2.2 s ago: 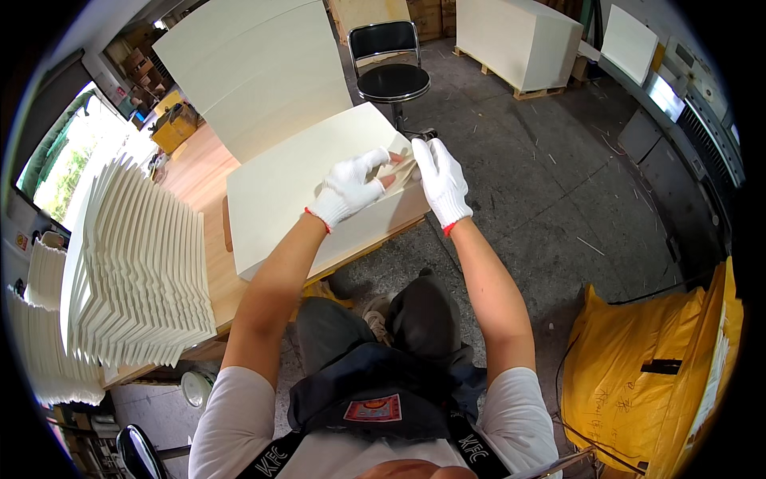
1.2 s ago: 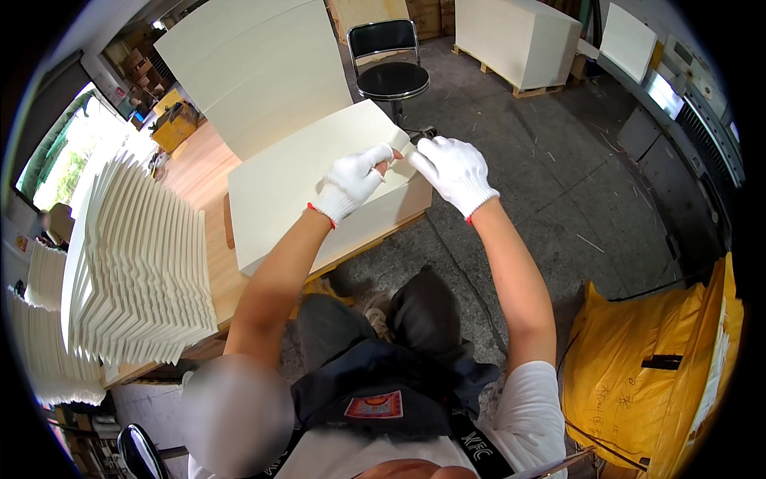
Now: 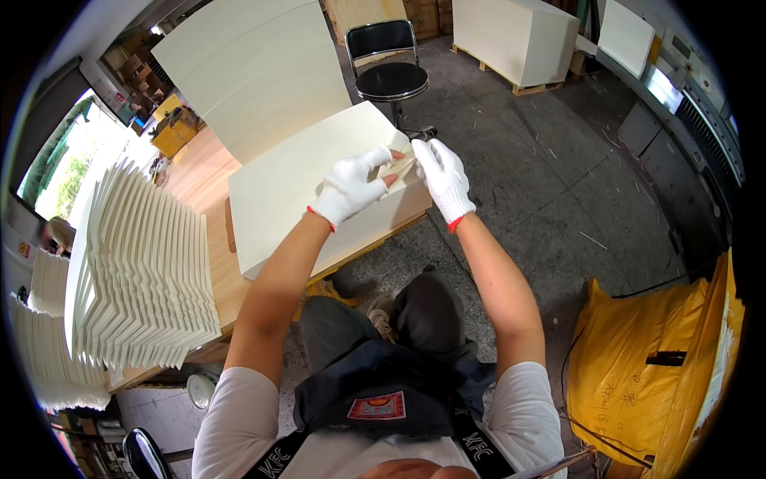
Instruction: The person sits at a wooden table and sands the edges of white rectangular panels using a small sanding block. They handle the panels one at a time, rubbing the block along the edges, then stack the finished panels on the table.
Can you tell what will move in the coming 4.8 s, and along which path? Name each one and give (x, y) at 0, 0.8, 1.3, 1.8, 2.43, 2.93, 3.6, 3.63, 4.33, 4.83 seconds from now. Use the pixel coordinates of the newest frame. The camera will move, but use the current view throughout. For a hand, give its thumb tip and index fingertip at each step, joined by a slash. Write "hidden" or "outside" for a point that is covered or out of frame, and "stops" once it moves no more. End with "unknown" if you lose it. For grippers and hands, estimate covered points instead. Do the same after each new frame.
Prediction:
right hand: (417, 142)/(422, 167) (405, 158)/(425, 157) (417, 141)/(418, 155) (414, 143)/(417, 155) (416, 143)/(418, 153) (417, 144)/(419, 155) (415, 149)/(424, 160) (416, 149)/(423, 162) (419, 148)/(423, 170) (415, 171)/(435, 172)

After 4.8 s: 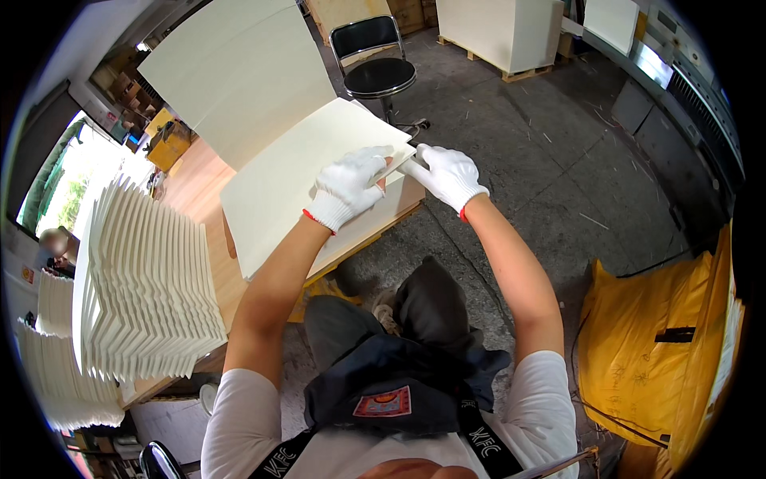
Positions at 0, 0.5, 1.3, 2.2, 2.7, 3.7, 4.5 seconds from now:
right hand: (406, 163)/(427, 163) (395, 148)/(411, 148) (405, 138)/(411, 152) (411, 156)/(429, 163) (405, 139)/(409, 155) (409, 153)/(426, 163) (407, 141)/(411, 159)

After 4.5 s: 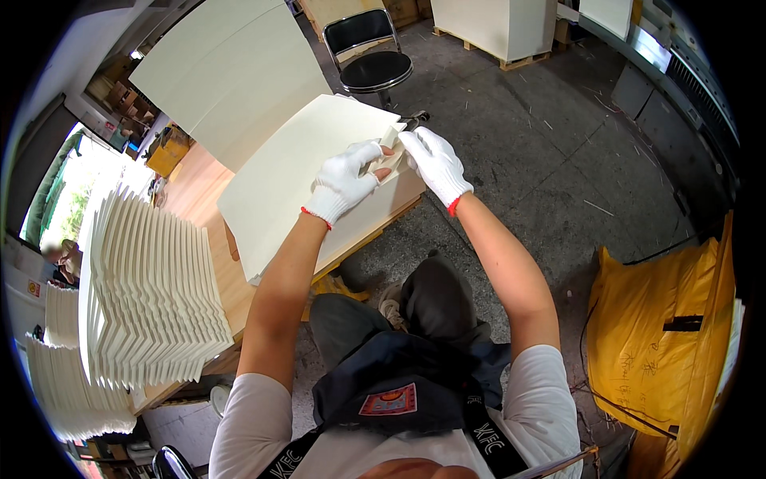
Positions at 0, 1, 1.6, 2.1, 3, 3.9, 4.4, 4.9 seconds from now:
left hand: (385, 171)/(388, 152) (376, 161)/(379, 143) (383, 168)/(382, 150) (383, 166)/(383, 148) (379, 165)/(386, 150) (388, 177)/(390, 154) (377, 170)/(389, 149) (318, 278)/(313, 278)
right hand: (404, 135)/(409, 152) (404, 157)/(423, 153) (402, 131)/(405, 150) (402, 131)/(406, 150) (400, 133)/(410, 148) (403, 133)/(411, 150) (426, 117)/(423, 120) (321, 182)/(321, 179)

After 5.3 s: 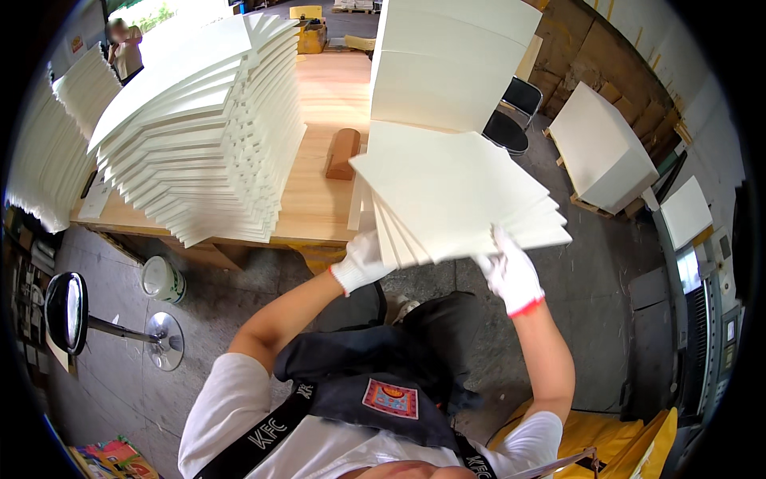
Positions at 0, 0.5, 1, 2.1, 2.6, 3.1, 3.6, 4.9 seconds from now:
fanned bunch of white sheets: (452, 194) (456, 227) (265, 6) (196, 54) (173, 51) stops
left hand: (398, 251)/(403, 238) (393, 241)/(396, 232) (154, 119)/(160, 94) (130, 88)/(139, 78) (348, 208)/(343, 157) (497, 208)/(501, 199) (492, 206)/(494, 202) (498, 220)/(506, 206)
right hand: (497, 227)/(488, 220) (501, 279)/(490, 272) (352, 71)/(343, 70) (386, 237)/(366, 244) (515, 240)/(499, 247) (525, 222)/(528, 233) (516, 219)/(525, 224) (531, 206)/(522, 210)

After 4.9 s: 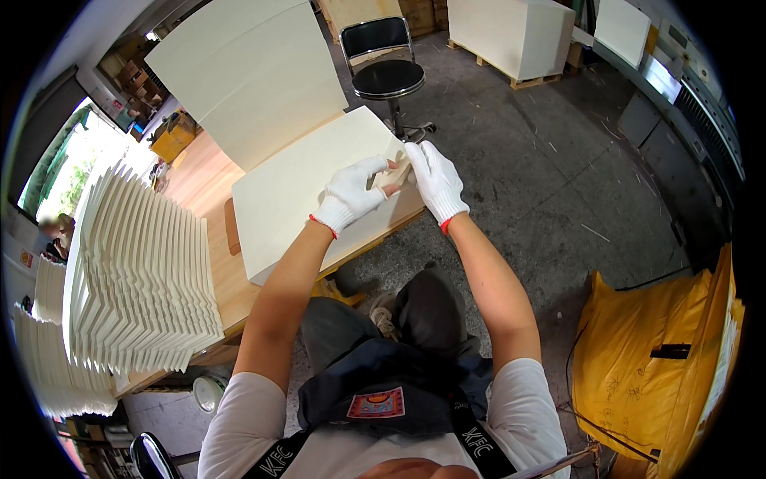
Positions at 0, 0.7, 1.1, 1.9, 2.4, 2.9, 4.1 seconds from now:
right hand: (410, 148)/(413, 155) (411, 148)/(415, 163) (413, 148)/(418, 163) (412, 148)/(416, 163) (414, 149)/(418, 164) (408, 177)/(430, 175) (412, 150)/(416, 160)

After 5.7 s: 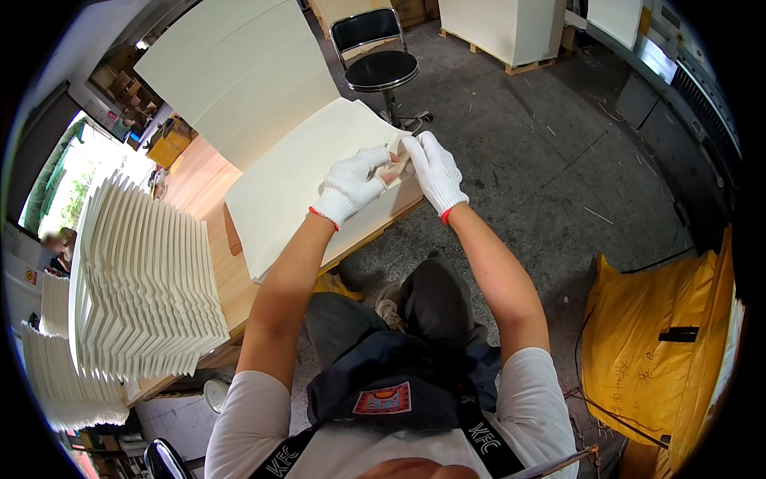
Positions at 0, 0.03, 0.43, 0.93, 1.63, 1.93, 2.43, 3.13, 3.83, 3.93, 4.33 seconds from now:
right hand: (407, 140)/(414, 150) (408, 140)/(415, 151) (423, 135)/(430, 149) (406, 166)/(425, 159) (409, 139)/(410, 146) (406, 141)/(411, 149) (407, 141)/(411, 149) (407, 141)/(414, 152) (417, 141)/(424, 153) (425, 143)/(436, 154) (409, 170)/(428, 168)

